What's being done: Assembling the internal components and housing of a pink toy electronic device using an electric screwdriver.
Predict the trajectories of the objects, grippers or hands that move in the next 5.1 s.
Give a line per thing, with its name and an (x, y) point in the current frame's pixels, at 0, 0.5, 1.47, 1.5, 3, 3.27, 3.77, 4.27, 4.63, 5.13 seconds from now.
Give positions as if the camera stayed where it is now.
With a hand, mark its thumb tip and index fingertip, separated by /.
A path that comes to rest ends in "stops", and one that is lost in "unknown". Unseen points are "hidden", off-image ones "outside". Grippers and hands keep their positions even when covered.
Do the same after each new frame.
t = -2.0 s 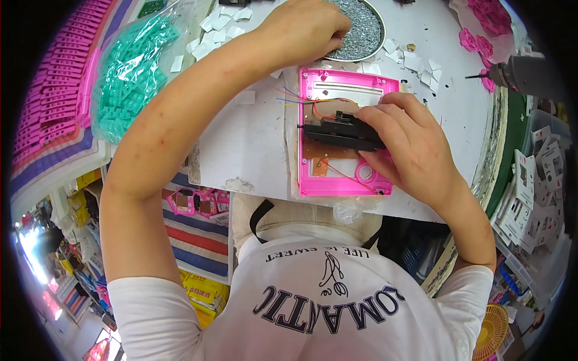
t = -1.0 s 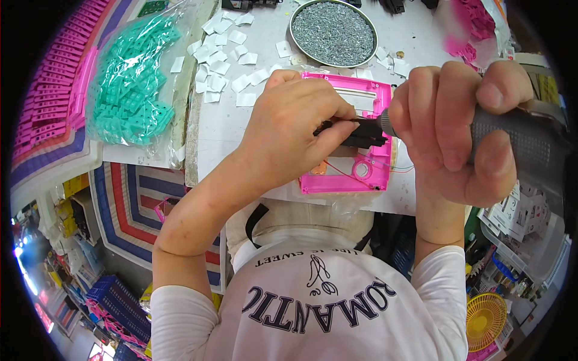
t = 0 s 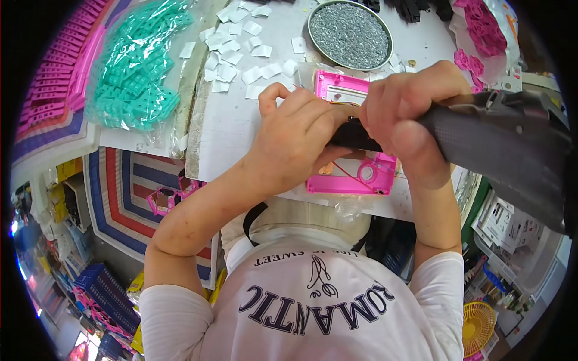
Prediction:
pink toy housing with circuit board: (352, 135) (356, 137) (363, 140) (362, 140) (366, 139) (366, 139) (358, 138) (220, 198) (167, 228) hidden
black plastic module with wires: (350, 134) (367, 101) (362, 94) (361, 94) (405, 102) (405, 102) (394, 102) (188, 165) (153, 217) hidden
gray electric screwdriver: (479, 140) (509, 64) (509, 64) (509, 64) (536, 144) (534, 139) (501, 83) (513, 70) stops
round pink dial: hidden hidden hidden hidden hidden hidden hidden (461, 62) (453, 77) (362, 147)
left hand: (341, 150)/(353, 121) (348, 144)/(333, 84) (341, 123)/(339, 91) (341, 101)/(337, 75) (389, 127)/(390, 121) (393, 118)/(398, 105) (371, 111)/(381, 94) (189, 190)/(179, 158) (157, 219)/(150, 207) (324, 206)/(334, 178)
right hand: (385, 147)/(399, 89) (380, 108)/(375, 88) (386, 107)/(376, 82) (385, 109)/(376, 83) (484, 134)/(499, 71) (498, 116)/(509, 47) (403, 64)/(421, 39) (467, 59)/(463, 52) (461, 76)/(460, 72) (375, 137)/(380, 132)

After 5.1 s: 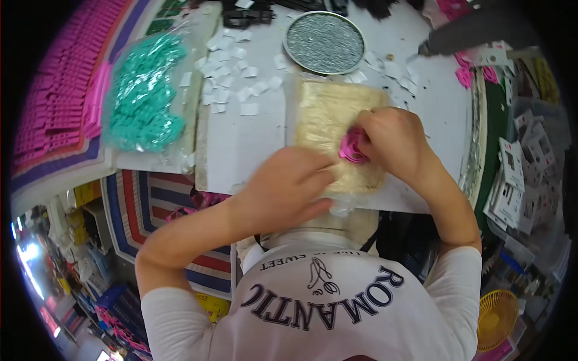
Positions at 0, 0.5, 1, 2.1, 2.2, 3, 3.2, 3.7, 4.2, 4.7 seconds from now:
pink toy housing with keypad grid: hidden (85, 99) (84, 114) (349, 94) (309, 111) (320, 124) (331, 120) (323, 124) (318, 130) (313, 120)
white printed faceplate: hidden hidden hidden (340, 99) (288, 119) (294, 137) (292, 133) (298, 145) (306, 148) (299, 132)
left hand: (321, 205)/(327, 177) (225, 16)/(231, 9) (98, 77)/(96, 73) (253, 160)/(277, 92) (249, 138)/(258, 100) (312, 179)/(214, 102) (301, 175)/(207, 99) (297, 171)/(230, 99) (304, 176)/(250, 106) (297, 159)/(230, 94)
right hand: (364, 135)/(369, 130) (369, 157)/(369, 146) (358, 160)/(358, 147) (307, 192)/(313, 148) (329, 178)/(344, 112) (342, 156)/(346, 104) (347, 145)/(350, 99) (332, 167)/(339, 99) (334, 173)/(330, 91) (356, 202)/(330, 107)

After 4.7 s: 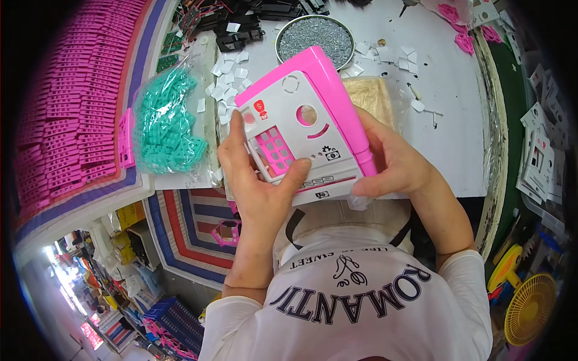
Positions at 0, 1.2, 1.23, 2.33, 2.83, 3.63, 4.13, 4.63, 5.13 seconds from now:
pink toy housing with keypad grid: (309, 122) (287, 126) (287, 126) (289, 126) (302, 112) (309, 127) (327, 108) (358, 93) (346, 128)
white printed faceplate: (296, 135) (259, 154) (257, 155) (282, 136) (298, 117) (307, 136) (325, 116) (355, 115) (342, 151)
left hand: (304, 160)/(233, 115) (271, 169)/(193, 133) (270, 170)/(190, 135) (214, 110)/(223, 100) (217, 123)/(257, 109) (227, 91)/(265, 86) (314, 116)/(283, 94) (301, 129)/(297, 99) (291, 151)/(319, 127)
right hand: (356, 192)/(321, 107) (326, 198)/(312, 109) (324, 197)/(311, 110) (341, 186)/(332, 107) (357, 177)/(363, 98) (357, 190)/(362, 115) (372, 122)/(368, 101) (399, 112)/(401, 86) (399, 145)/(382, 116)

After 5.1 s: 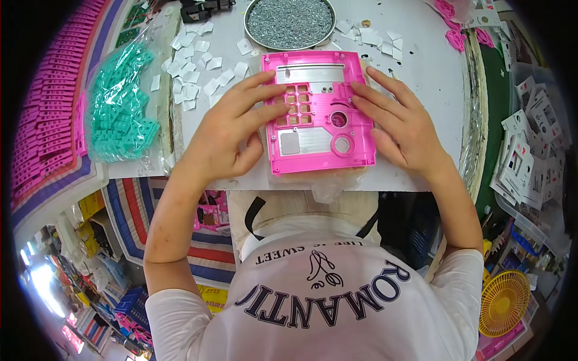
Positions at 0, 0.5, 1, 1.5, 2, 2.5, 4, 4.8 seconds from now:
white printed faceplate: (312, 137) (313, 143) (310, 141) (302, 144) (307, 144) (300, 145) (315, 143) (304, 145)
small white round cap: hidden hidden hidden hidden (252, 55) (262, 52) (338, 123) (338, 124)
left hand: (252, 135)/(286, 108) (315, 159)/(322, 105) (290, 131)/(282, 100) (286, 111)/(272, 103) (264, 113)/(255, 98) (261, 57)/(255, 49) (309, 150)/(320, 123) (291, 29)/(284, 25)
right hand: (375, 134)/(360, 101) (370, 145)/(357, 111) (416, 55)/(410, 49) (311, 152)/(296, 93) (316, 152)/(300, 95) (337, 141)/(319, 105) (345, 118)/(354, 109) (356, 151)/(344, 129)

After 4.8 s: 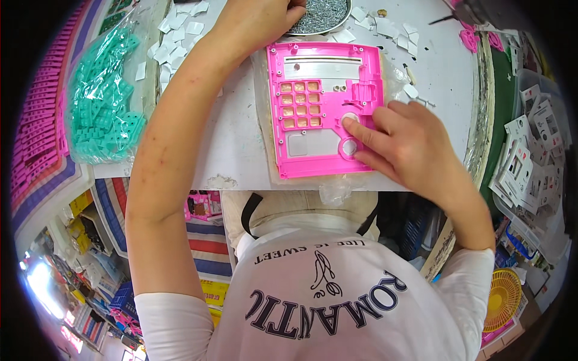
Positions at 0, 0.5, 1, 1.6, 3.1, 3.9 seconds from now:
gray electric screwdriver: (483, 11) (479, 15) (475, 19) (498, 179) (508, 150) (510, 123)
white printed faceplate: (312, 143) (323, 69) (323, 69) (323, 69) (327, 68) (308, 148)
left hand: (298, 11)/(290, 6) (303, 15)/(288, 20) (340, 135)/(351, 131) (349, 141)/(349, 142) (323, 148)/(343, 131) (128, 97)/(119, 83)
right hand: (366, 151)/(356, 127) (379, 118)/(361, 103) unknown

